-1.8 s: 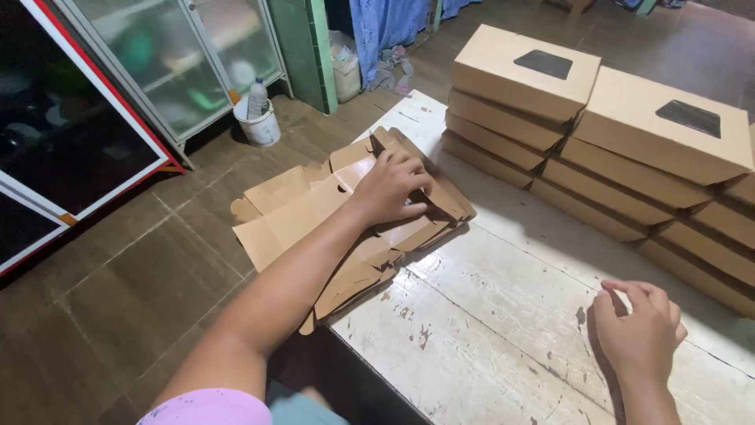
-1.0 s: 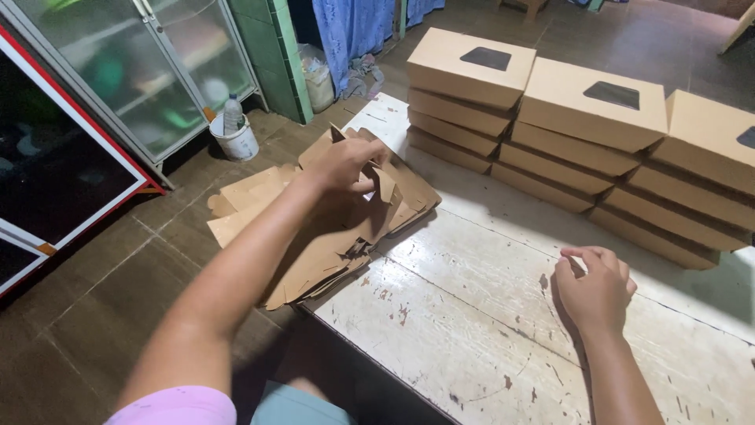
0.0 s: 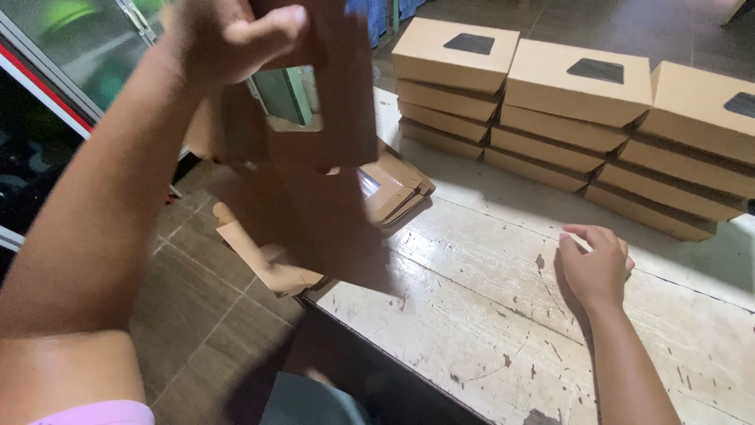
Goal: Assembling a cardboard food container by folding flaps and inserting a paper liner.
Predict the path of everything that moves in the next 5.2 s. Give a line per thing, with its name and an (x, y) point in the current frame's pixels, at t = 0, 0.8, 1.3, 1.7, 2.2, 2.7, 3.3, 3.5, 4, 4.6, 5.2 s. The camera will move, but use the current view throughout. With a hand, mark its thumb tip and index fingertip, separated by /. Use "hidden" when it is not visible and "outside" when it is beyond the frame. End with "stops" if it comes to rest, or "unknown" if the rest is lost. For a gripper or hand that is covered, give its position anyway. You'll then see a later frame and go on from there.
brown cardboard box blank with window: (301, 159) (515, 289) (527, 280) (529, 277) (530, 281) (542, 299) (544, 296) (543, 297) (543, 297) (542, 312) (560, 314)
left hand: (302, 5)/(261, 21) (511, 243)/(514, 214) (566, 308)/(577, 272) (568, 298)/(577, 270) (564, 299)/(576, 271) (573, 312)/(593, 283) (571, 313)/(593, 263) (571, 313)/(608, 248) (576, 314)/(610, 252) (558, 271)/(571, 256) (563, 286)/(578, 266)
right hand: (570, 236)/(563, 232) (654, 259)/(646, 251) (644, 280)/(638, 287) (621, 299)/(632, 300) (642, 295)/(637, 283) (659, 294)/(653, 268) (624, 277)/(631, 299) (610, 281)/(619, 303) (584, 293)/(618, 310) (630, 288)/(626, 269) (630, 289)/(624, 277)

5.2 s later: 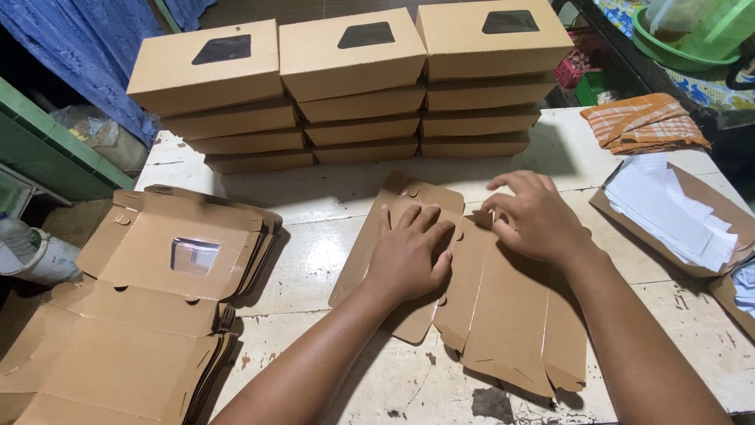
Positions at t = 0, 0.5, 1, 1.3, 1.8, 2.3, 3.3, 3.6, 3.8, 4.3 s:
brown cardboard box blank with window: (458, 277) (457, 278) (464, 282) (462, 285) (462, 305) (460, 306) (461, 315) stops
left hand: (447, 254)/(450, 226) (450, 255)/(448, 226) (447, 255)/(436, 220) (438, 252)/(437, 232) (440, 258)/(444, 250) (441, 260)/(446, 252) (453, 279)/(455, 266) stops
right hand: (498, 222)/(489, 213) (469, 245)/(475, 235) (519, 209)/(506, 203) (516, 221)/(507, 213) (484, 250)/(478, 239) (468, 253)/(454, 226) (479, 224)/(471, 202) (470, 225)/(463, 210) (462, 238)/(452, 218) (462, 243)/(449, 221)

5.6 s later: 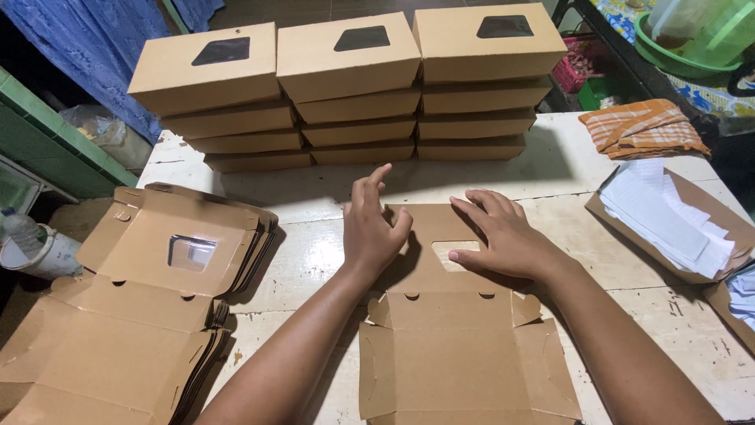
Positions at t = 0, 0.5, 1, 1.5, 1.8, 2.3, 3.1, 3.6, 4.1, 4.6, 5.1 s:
brown cardboard box blank with window: (452, 309) (453, 310) (461, 317) (462, 313) (462, 315) (461, 314) (469, 305) (469, 305) (469, 308) (459, 292) (460, 290)
left hand: (399, 215)/(386, 168) (408, 226)/(410, 188) (405, 221)/(409, 189) (388, 219)/(405, 204) (392, 220)/(407, 226) (398, 223)/(410, 226) (408, 221)/(414, 181) (419, 235)/(429, 200) (421, 251)/(423, 203) (419, 270)/(434, 236) (413, 253)/(430, 228)
right hand: (451, 257)/(456, 204) (451, 259)/(455, 207) (458, 256)/(457, 203) (468, 251)/(464, 201) (466, 249)/(467, 226) (469, 227)/(467, 223) (490, 209)/(482, 194) (482, 223)/(472, 198) (454, 311)/(443, 245) (444, 266)/(470, 231) (434, 294)/(439, 271)

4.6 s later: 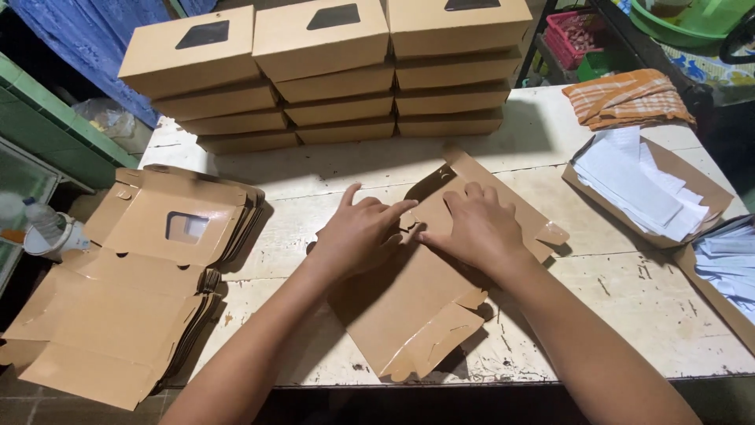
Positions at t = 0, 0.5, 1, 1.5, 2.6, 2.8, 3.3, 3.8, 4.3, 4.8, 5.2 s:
brown cardboard box blank with window: (434, 260) (434, 258) (440, 248) (443, 248) (447, 238) (446, 236) (463, 233) (462, 234) (462, 230) (460, 234) (471, 232)
left hand: (395, 239)/(410, 207) (392, 224)/(408, 200) (396, 224)/(404, 171) (395, 214)/(397, 167) (387, 228)/(406, 194) (387, 225)/(405, 187) (356, 195)/(365, 158) (351, 195)/(370, 202) (355, 196)/(365, 190) (358, 185)/(362, 171) (373, 205)/(382, 164)
right hand: (419, 235)/(448, 203) (409, 261)/(415, 240) (401, 256)/(408, 216) (402, 252)/(420, 205) (401, 248)/(403, 222) (396, 253)/(400, 223) (414, 241)/(415, 193) (404, 250)/(399, 205) (393, 288)/(392, 201) (392, 298)/(390, 212) (404, 286)/(391, 205)

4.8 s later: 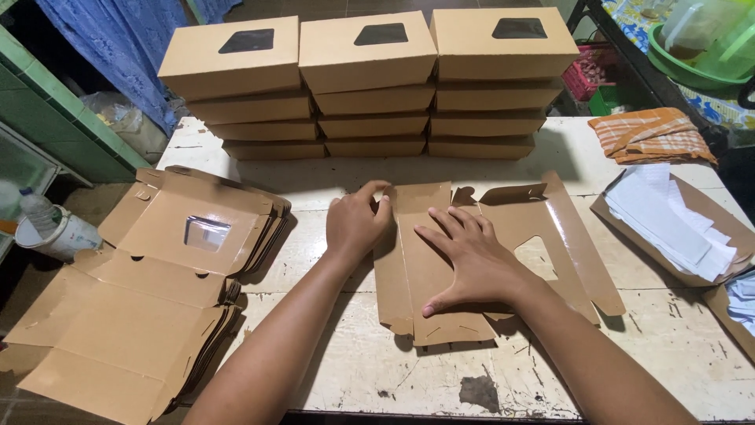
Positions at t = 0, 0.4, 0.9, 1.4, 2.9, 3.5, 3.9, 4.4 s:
brown cardboard box blank with window: (491, 260) (503, 259) (504, 260) (503, 261) (510, 266) (504, 265) (496, 256) (477, 247)
left hand: (386, 203)/(389, 188) (403, 224)/(415, 183) (415, 247)/(432, 213) (401, 240)/(416, 222) (416, 263)/(430, 250) (413, 255)/(451, 243) (396, 225)/(405, 221) (437, 238)/(425, 192)
right hand: (420, 323)/(418, 233) (430, 311)/(419, 226) (438, 289)/(429, 236) (427, 272)/(418, 225) (437, 263)/(435, 246) (476, 251)/(475, 227) (472, 266)/(463, 229) (454, 275)/(437, 230)

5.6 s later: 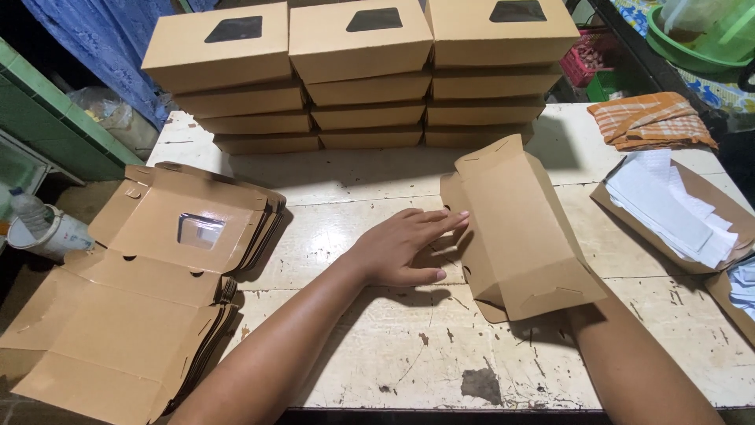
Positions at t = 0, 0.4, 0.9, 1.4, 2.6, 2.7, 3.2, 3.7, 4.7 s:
brown cardboard box blank with window: (517, 230) (481, 236) (455, 273) (456, 292) (392, 280) (390, 279) (397, 271) (405, 276) (395, 279)
left hand: (445, 276)/(465, 215) (394, 198)/(397, 153) (340, 170)/(359, 158) (430, 270)/(445, 225) (469, 255)/(457, 206) (451, 231)/(451, 188) (453, 211)/(455, 201) (464, 217)/(466, 204) (469, 224)/(479, 210)
right hand: (461, 264)/(460, 203) (462, 267)/(467, 202) (449, 292)/(457, 255) (463, 306)/(439, 273) (472, 221)/(467, 215) (472, 222)/(465, 214) (499, 199)/(481, 197) (511, 199)/(486, 211) (477, 207)/(466, 222)

